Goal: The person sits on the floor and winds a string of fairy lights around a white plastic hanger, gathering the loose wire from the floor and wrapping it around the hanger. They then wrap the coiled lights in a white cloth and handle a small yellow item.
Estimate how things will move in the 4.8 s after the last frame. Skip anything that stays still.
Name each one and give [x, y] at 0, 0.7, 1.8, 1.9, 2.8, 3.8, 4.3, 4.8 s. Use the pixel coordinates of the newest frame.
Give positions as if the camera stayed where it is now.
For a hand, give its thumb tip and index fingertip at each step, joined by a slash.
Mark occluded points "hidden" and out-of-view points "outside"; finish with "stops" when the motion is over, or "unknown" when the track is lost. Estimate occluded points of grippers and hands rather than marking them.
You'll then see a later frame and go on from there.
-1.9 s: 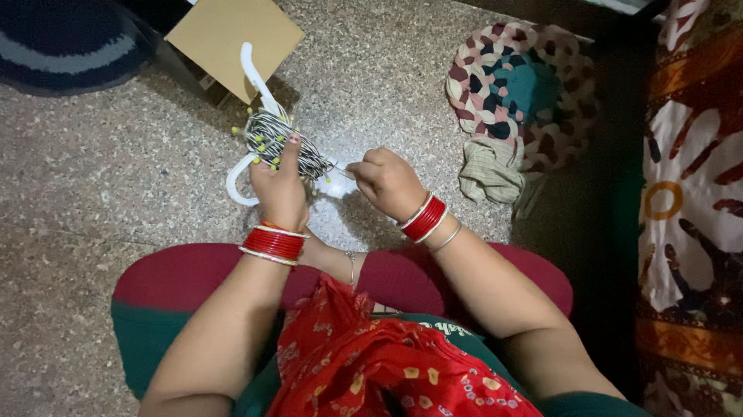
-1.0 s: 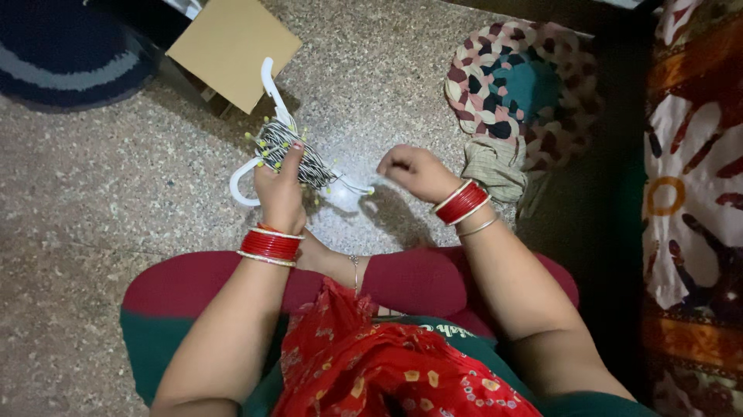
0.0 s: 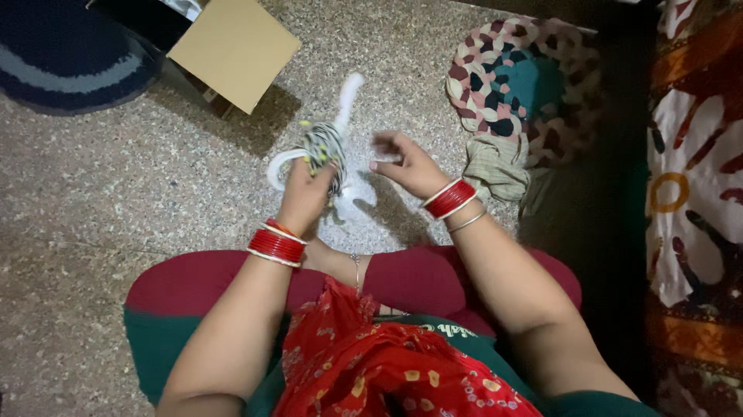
white plastic hanger wound with fairy lights: [325, 156] [386, 128] [407, 114] stops
black and brown cardboard box: [203, 52] [203, 52] [232, 51] [253, 69] [356, 154] [193, 108] [183, 95] [183, 95]
white cloth bag: [186, 7] [186, 7] [216, 12] [248, 37] [356, 137] [391, 115] [358, 139] [370, 153]
left hand: [333, 166]/[326, 155] [292, 129]/[272, 108] [167, 58]/[152, 28] [195, 77]/[182, 48] [336, 200]/[326, 160] [166, 137]/[119, 116] [341, 159]/[332, 152] [344, 167]/[340, 156]
right hand: [371, 170]/[375, 132] [400, 152]/[417, 135] [433, 115]/[453, 95] [431, 112]/[453, 85] [353, 168]/[379, 103] [466, 96]/[429, 79] [393, 143]/[370, 127] [407, 140]/[405, 115]

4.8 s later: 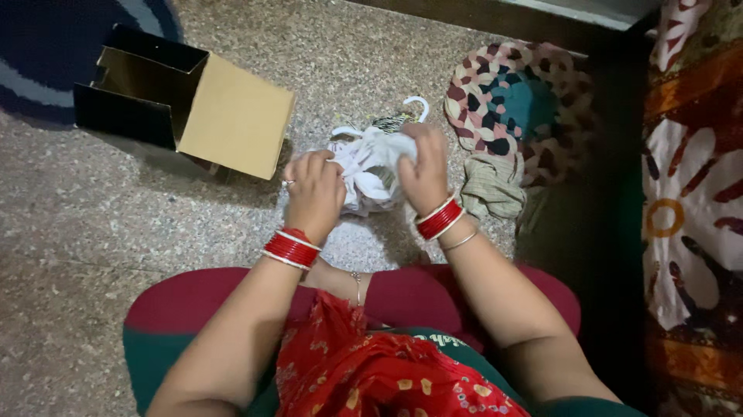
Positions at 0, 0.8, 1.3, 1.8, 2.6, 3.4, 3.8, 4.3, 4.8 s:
white cloth bag: [366, 171] [354, 187] [361, 177] [361, 184] [355, 186] [356, 190] [367, 190] [367, 207] [369, 198]
left hand: [341, 183]/[337, 173] [352, 188]/[349, 179] [335, 172]/[332, 165] [348, 189]/[350, 181] [348, 185]/[346, 180] [356, 194]/[351, 191] [357, 200]/[355, 192] [360, 195]/[356, 184] [358, 190]/[351, 177]
right hand: [402, 159]/[401, 135] [368, 177]/[375, 171] [397, 160]/[399, 157] [376, 176]/[376, 170] [366, 190]/[362, 173] [370, 194]/[372, 187] [382, 178]/[386, 174] [368, 182]/[373, 172] [380, 161]/[382, 161]

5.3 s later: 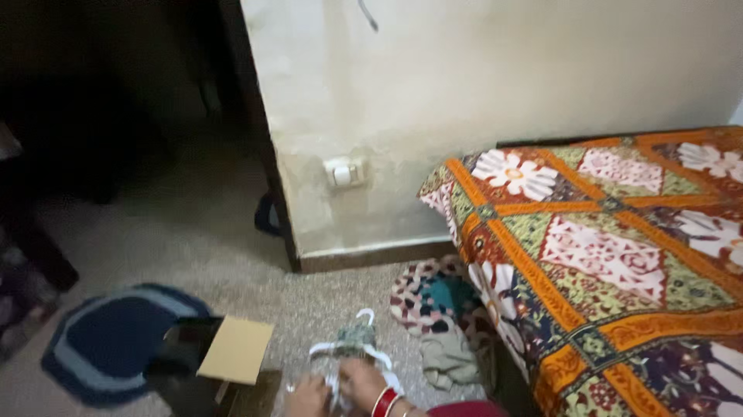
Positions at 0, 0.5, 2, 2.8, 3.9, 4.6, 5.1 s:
white cloth bag: [337, 396] [342, 381] [316, 372] [332, 381] [324, 391] [326, 391] [320, 387]
left hand: [329, 398]/[330, 390] [318, 388]/[326, 350] [285, 357]/[285, 354] [296, 396]/[302, 357] outside/[322, 399] [339, 410]/[332, 403] [326, 412]/[331, 407]
right hand: [339, 381]/[343, 374] [356, 351]/[357, 352] [331, 388]/[331, 379] [355, 393]/[364, 353] [346, 389]/[340, 357] [347, 394]/[351, 353] [354, 393]/[353, 353]

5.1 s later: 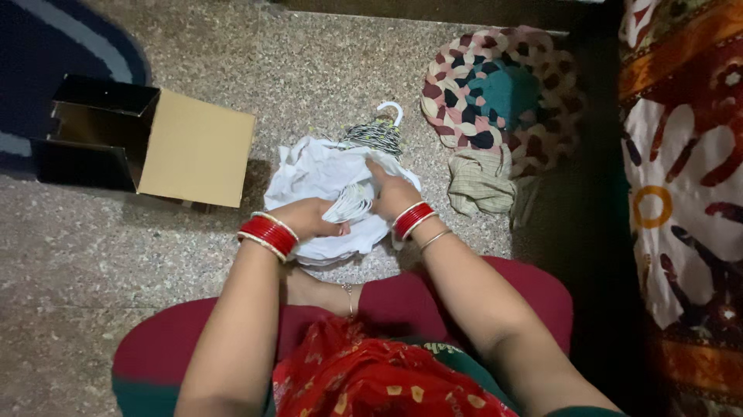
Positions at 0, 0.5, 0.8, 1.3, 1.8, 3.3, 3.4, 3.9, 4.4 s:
white cloth bag: [329, 197] [334, 236] [328, 238] [385, 299] stops
coil of white wire with yellow plug: [351, 204] [312, 161] [267, 145] [330, 210] [352, 201] [353, 187] [354, 188] [315, 192] [329, 204]
left hand: [342, 235]/[346, 225] [311, 202]/[319, 194] [261, 181]/[267, 170] [286, 195]/[317, 210] [335, 220]/[322, 165] [269, 200]/[272, 187] [290, 201]/[307, 196] [335, 197]/[342, 188] [348, 231]/[349, 218]
right hand: [371, 206]/[370, 159] [363, 233]/[364, 194] [366, 219]/[359, 194] [360, 229]/[337, 189] [369, 214]/[360, 190] [363, 187]/[364, 171] [364, 186]/[367, 171] [345, 235]/[343, 216] [362, 240]/[364, 208]

